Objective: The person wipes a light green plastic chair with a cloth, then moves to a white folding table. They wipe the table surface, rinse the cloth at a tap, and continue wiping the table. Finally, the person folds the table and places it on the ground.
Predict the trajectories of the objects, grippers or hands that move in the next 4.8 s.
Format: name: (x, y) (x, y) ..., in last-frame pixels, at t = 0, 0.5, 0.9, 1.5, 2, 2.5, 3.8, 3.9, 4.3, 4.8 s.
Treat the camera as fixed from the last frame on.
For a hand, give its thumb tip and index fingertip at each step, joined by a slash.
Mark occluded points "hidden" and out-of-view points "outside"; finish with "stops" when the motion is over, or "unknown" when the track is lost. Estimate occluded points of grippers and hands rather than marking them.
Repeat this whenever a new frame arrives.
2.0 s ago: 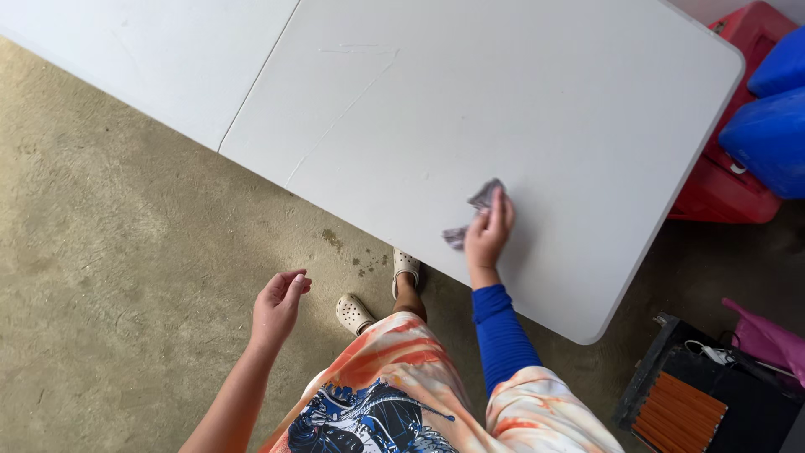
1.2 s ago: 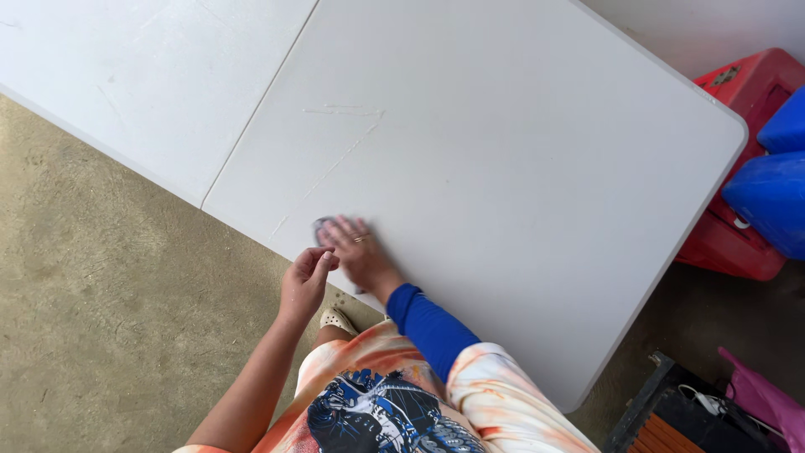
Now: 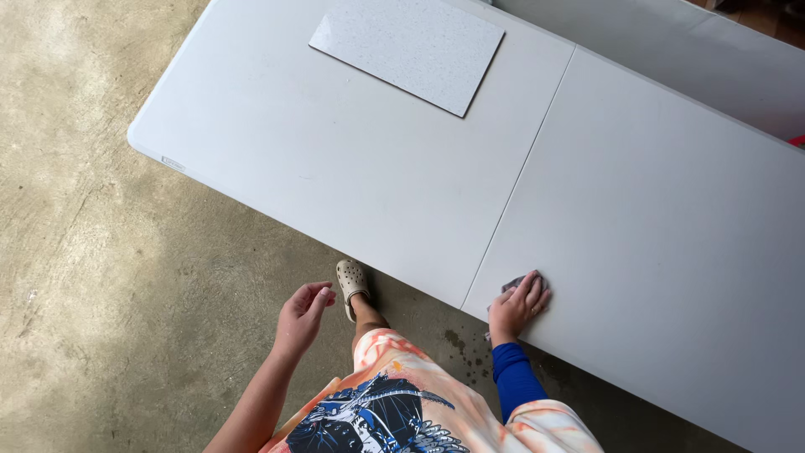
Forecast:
gray-purple cloth: (513, 291) (419, 151) (266, 81) (229, 91) (302, 19) (262, 24) (262, 24) (262, 24) hidden hidden
white speckled rectangular tile: (407, 45) (407, 45) (407, 45) (407, 45) (407, 45) (407, 45) (401, 30) (399, 20) outside outside
left hand: (323, 290)/(328, 286) (123, 185)/(137, 185) (21, 103)/(40, 106) outside outside outside outside outside outside outside
right hand: (512, 287)/(531, 270) (398, 154)/(425, 135) (234, 96)/(259, 70) (201, 91)/(236, 84) outside/(317, 16) (315, 30)/(327, 64) (328, 50)/(325, 66) (341, 43)/(319, 56) outside outside

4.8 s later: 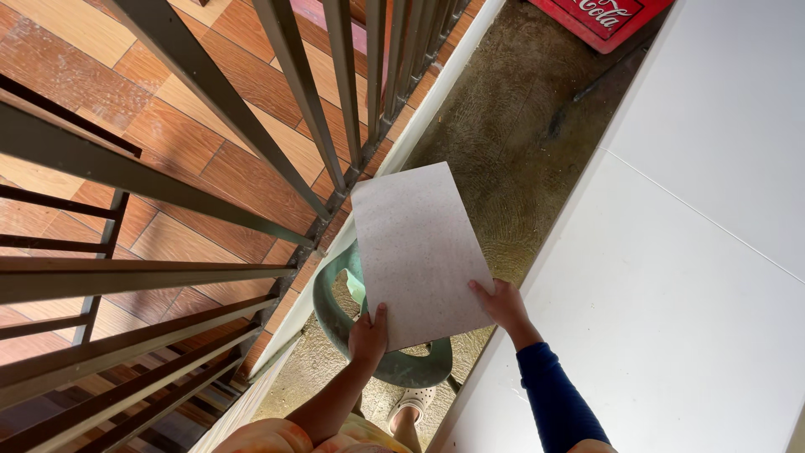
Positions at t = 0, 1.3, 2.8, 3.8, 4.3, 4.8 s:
gray-purple cloth: hidden hidden outside (498, 452) outside outside
white speckled rectangular tile: (420, 254) (350, 178) (357, 195) stops
left hand: (383, 304)/(382, 320) (365, 253)/(375, 260) outside outside outside outside
right hand: (471, 283)/(479, 286) (417, 216)/(418, 214) outside outside outside outside

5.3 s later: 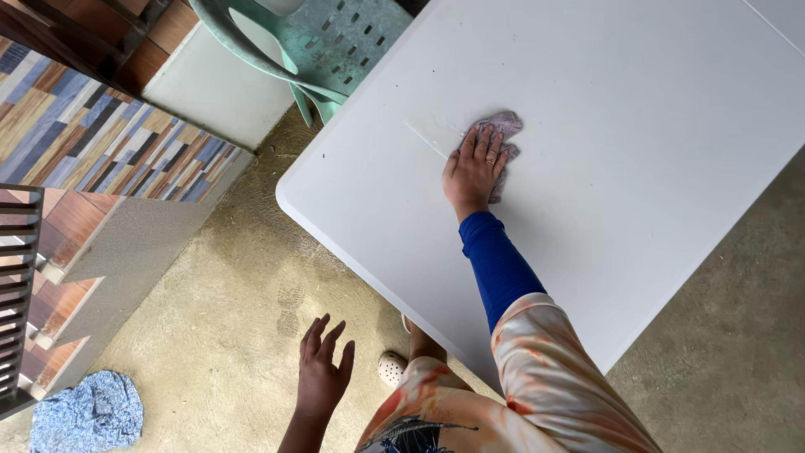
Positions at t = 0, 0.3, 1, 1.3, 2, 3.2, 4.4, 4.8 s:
gray-purple cloth: (494, 142) (389, 109) (329, 249) (458, 310) (451, 266) (464, 368) (524, 223) (638, 7)
left hand: (351, 346)/(342, 327) (340, 303)/(329, 286) (344, 329)/(336, 308) (365, 379)/(359, 358) (418, 370)/(409, 352) outside (535, 238)/(508, 233) (542, 200)/(498, 197)
right hand: (458, 155)/(477, 130) (377, 144)/(362, 115) (328, 281)/(303, 269) (448, 339)/(437, 315) (435, 295)/(421, 275) (485, 390)/(463, 370) (553, 238)/(530, 221) (625, 19)/outside

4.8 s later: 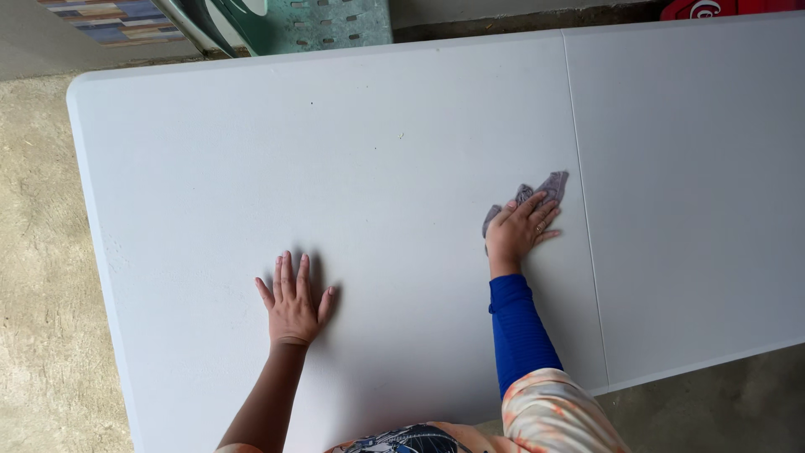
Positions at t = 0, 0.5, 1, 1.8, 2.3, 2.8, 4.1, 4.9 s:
gray-purple cloth: (528, 203) (276, 72) (259, 157) (163, 167) (140, 401) (161, 423) outside outside
left hand: (332, 290)/(302, 258) (329, 294)/(307, 261) (327, 293)/(303, 262) (333, 287)/(309, 255) outside outside outside outside
right hand: (513, 204)/(546, 195) (260, 98)/(275, 64) (268, 163)/(257, 142) (183, 206)/(167, 182) (140, 423)/(132, 417) (166, 404)/(158, 405) outside outside

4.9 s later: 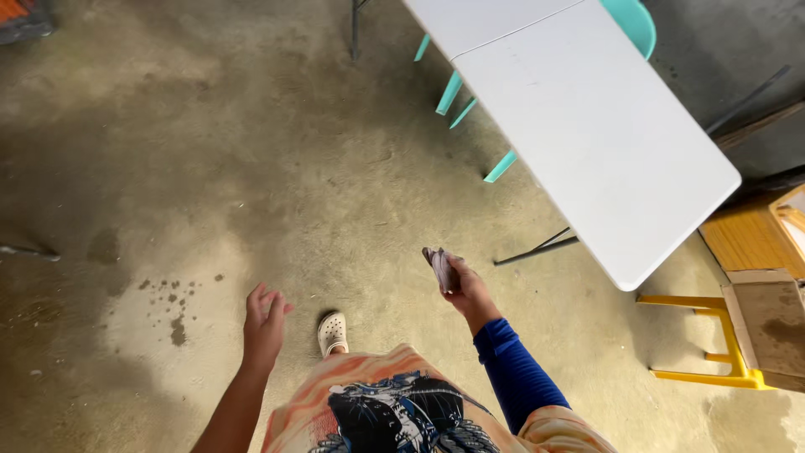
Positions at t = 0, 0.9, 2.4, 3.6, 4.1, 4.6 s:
gray-purple cloth: (441, 268) (670, 209) outside outside outside outside
left hand: (280, 286)/(265, 272) (628, 201)/(624, 198) outside outside outside outside
right hand: (452, 256)/(446, 254) (687, 213)/(687, 206) outside outside outside outside

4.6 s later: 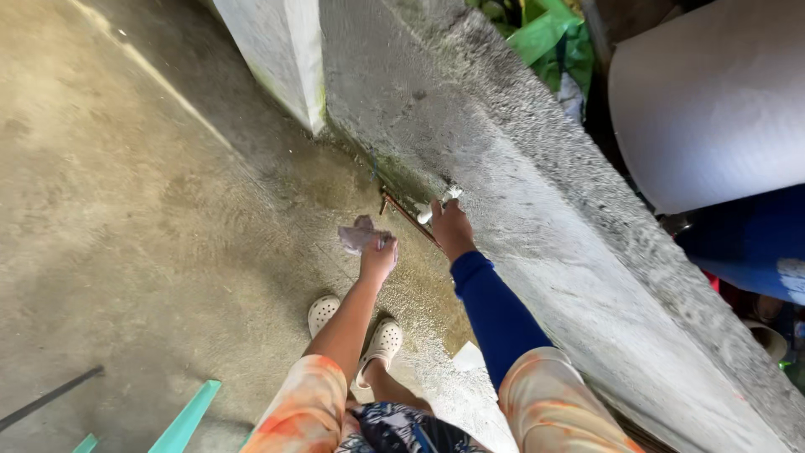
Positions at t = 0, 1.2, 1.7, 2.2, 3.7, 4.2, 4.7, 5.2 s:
gray-purple cloth: (361, 235) (402, 228) (398, 222) (396, 224) (422, 231) (398, 219) (409, 228) (400, 232)
left hand: (398, 243)/(397, 242) (397, 207)/(400, 211) (396, 220)/(396, 218) (406, 224)/(402, 224) (429, 223)/(422, 224) (381, 215)/(395, 228) (398, 202)/(407, 218) (415, 227)/(417, 234)
right hand: (435, 201)/(450, 208) (409, 232)/(411, 240) (400, 229)/(403, 227) (412, 229)/(410, 229) (417, 237)/(417, 228) (396, 239)/(397, 231) (436, 226)/(432, 226) (428, 207)/(416, 207)

